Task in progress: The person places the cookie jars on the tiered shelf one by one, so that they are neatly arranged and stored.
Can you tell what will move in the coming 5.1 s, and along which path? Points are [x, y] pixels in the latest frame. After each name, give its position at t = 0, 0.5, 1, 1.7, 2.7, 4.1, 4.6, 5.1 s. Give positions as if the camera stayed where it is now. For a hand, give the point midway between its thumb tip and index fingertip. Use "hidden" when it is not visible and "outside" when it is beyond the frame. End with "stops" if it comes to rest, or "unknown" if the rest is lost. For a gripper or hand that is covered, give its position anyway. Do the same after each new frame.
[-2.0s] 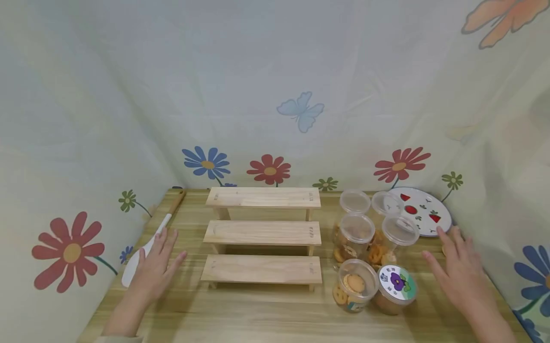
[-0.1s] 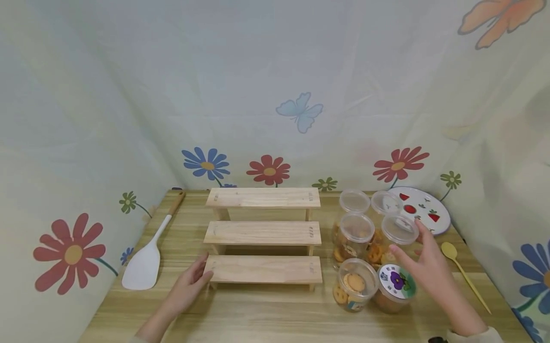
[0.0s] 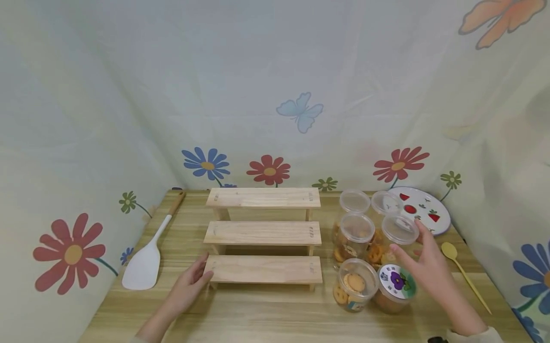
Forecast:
tall clear jar of golden cookies: [390, 241] [390, 241] [391, 242] [399, 238] [420, 232] [412, 239] [394, 248] [367, 254]
right hand: [396, 229] [393, 229] [392, 230] [401, 226] [425, 217] [419, 222] [398, 235] [373, 238]

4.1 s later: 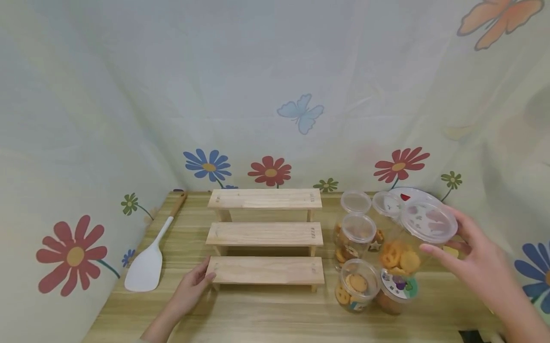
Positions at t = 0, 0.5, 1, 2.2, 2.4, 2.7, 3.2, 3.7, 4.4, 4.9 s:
tall clear jar of golden cookies: [413, 239] [396, 248] [369, 254] [325, 230] [318, 224] [306, 215] [290, 198] [275, 181] [254, 170] [244, 167]
right hand: [420, 222] [399, 235] [375, 238] [326, 212] [319, 206] [306, 196] [288, 180] [275, 164] [252, 152] [242, 146]

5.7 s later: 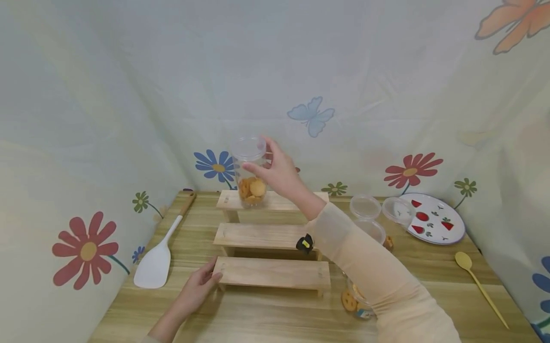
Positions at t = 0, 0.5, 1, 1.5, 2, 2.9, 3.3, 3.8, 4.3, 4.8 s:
right hand: [247, 150] [247, 148] [244, 147] [251, 148] [264, 163] [298, 188] [313, 202] [339, 213] [359, 217] [364, 227]

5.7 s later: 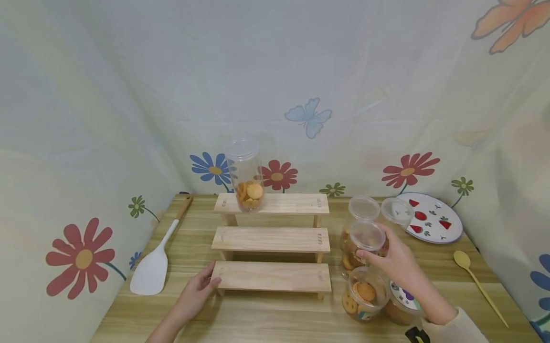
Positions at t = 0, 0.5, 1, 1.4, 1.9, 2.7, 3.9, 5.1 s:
tall clear jar of brown and golden cookies: [361, 248] [361, 246] [362, 241] [362, 237] [365, 231] [360, 222] [328, 191] [306, 176]
right hand: [359, 234] [359, 232] [360, 226] [362, 221] [367, 213] [364, 204] [332, 174] [305, 158]

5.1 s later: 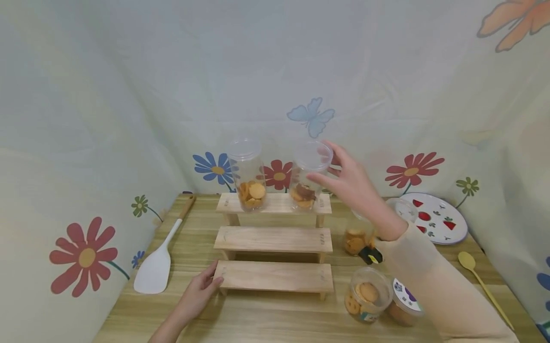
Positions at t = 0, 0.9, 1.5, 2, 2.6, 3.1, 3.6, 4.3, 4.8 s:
right hand: [308, 158] [299, 152] [297, 149] [298, 150] [325, 151] [345, 171] [359, 188] [362, 197] [360, 203]

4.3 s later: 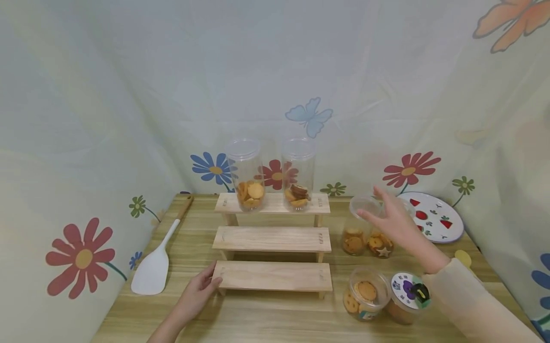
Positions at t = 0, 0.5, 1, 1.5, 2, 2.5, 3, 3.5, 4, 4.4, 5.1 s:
clear jar of round golden cookies: [358, 226] [358, 226] [359, 226] [358, 226] [360, 224] [362, 217] [362, 219] [366, 215] [369, 214] [366, 216] [351, 215]
right hand: [360, 196] [358, 202] [358, 206] [357, 206] [357, 203] [358, 197] [358, 196] [361, 195] [361, 193] [356, 193] [338, 195]

